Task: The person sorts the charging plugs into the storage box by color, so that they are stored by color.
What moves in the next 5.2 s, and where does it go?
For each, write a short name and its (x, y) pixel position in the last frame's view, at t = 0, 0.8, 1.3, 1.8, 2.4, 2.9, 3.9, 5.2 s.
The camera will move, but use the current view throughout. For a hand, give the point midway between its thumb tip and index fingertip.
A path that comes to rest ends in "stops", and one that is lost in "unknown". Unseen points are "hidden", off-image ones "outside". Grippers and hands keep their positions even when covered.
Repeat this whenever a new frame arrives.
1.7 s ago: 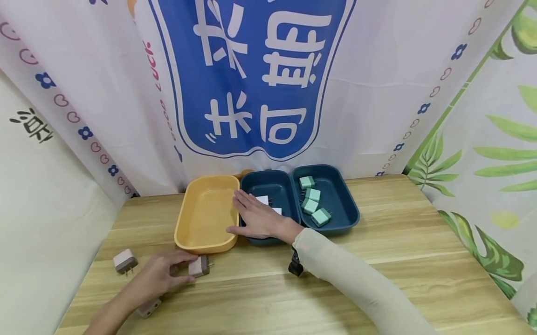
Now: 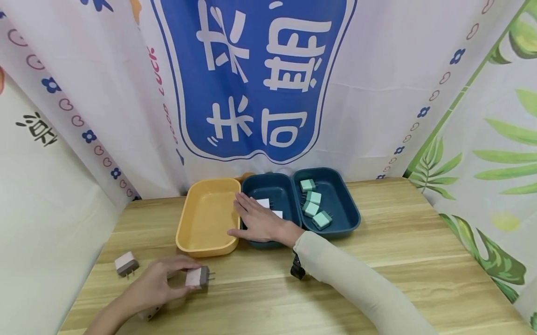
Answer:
pink charging plug: (197, 277) (192, 250) (192, 233) (196, 217) (203, 209) (206, 205) (213, 212) (212, 213)
left hand: (193, 277) (185, 251) (186, 235) (190, 218) (197, 209) (200, 206) (206, 205) (190, 209)

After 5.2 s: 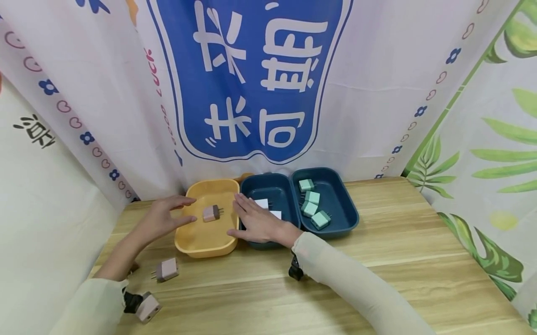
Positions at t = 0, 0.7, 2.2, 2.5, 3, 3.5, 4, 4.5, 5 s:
pink charging plug: (168, 270) (168, 270) (168, 270) (168, 269) (168, 269) (167, 268) (164, 266) (154, 260) (151, 248)
left hand: (189, 210) (172, 222) (161, 263) (161, 267) (163, 269) (164, 267) (161, 265) (151, 260) (147, 249)

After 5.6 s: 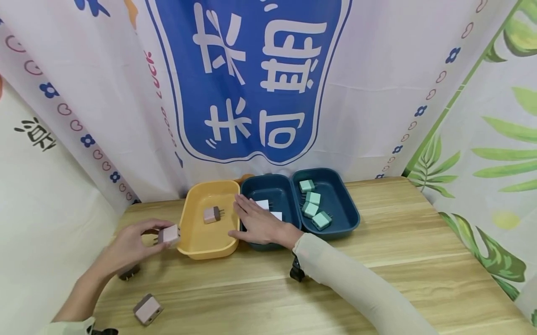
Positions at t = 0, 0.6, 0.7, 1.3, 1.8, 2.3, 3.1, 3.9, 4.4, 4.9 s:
pink charging plug: (169, 234) (185, 226) (188, 226) (199, 221) (208, 221) (210, 222) (212, 228) stops
left hand: (165, 236) (181, 228) (183, 227) (194, 224) (203, 222) (206, 223) (203, 219) (188, 230) (176, 244) (161, 252)

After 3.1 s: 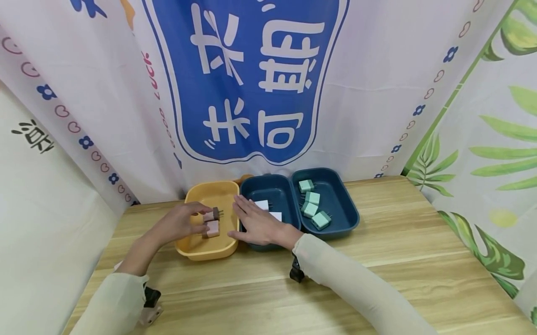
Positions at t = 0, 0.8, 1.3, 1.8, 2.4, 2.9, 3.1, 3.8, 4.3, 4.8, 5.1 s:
pink charging plug: (151, 315) (151, 315) (151, 315) (151, 315) (151, 315) (151, 315) (151, 315) (148, 311) (152, 301) (154, 298) (155, 298)
left hand: (203, 220) (187, 231) (175, 245) (160, 253) (148, 273) (144, 289) (145, 292) (146, 300) (148, 298) stops

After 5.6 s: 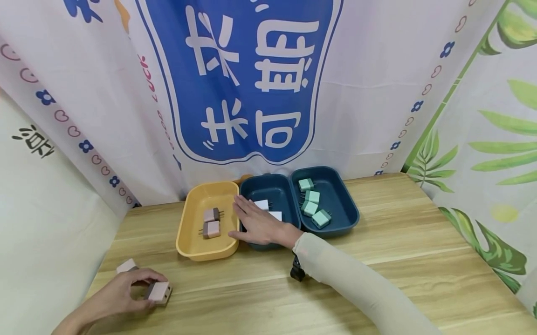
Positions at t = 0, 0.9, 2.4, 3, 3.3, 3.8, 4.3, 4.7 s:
pink charging plug: (159, 292) (160, 260) (192, 233) (203, 232) (204, 234) (208, 238) (214, 245) (214, 245)
left hand: (154, 291) (156, 261) (188, 235) (198, 233) (200, 235) (204, 238) (206, 234) (202, 232)

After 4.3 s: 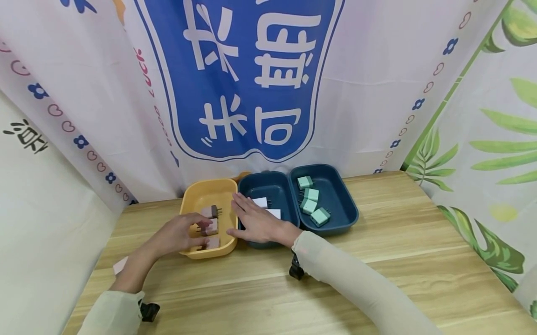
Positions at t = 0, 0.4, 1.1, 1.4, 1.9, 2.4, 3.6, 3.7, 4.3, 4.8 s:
left hand: (204, 232) (200, 230) (185, 230) (178, 230) (160, 233) (141, 244) (123, 267) (123, 267) (125, 266) (128, 265)

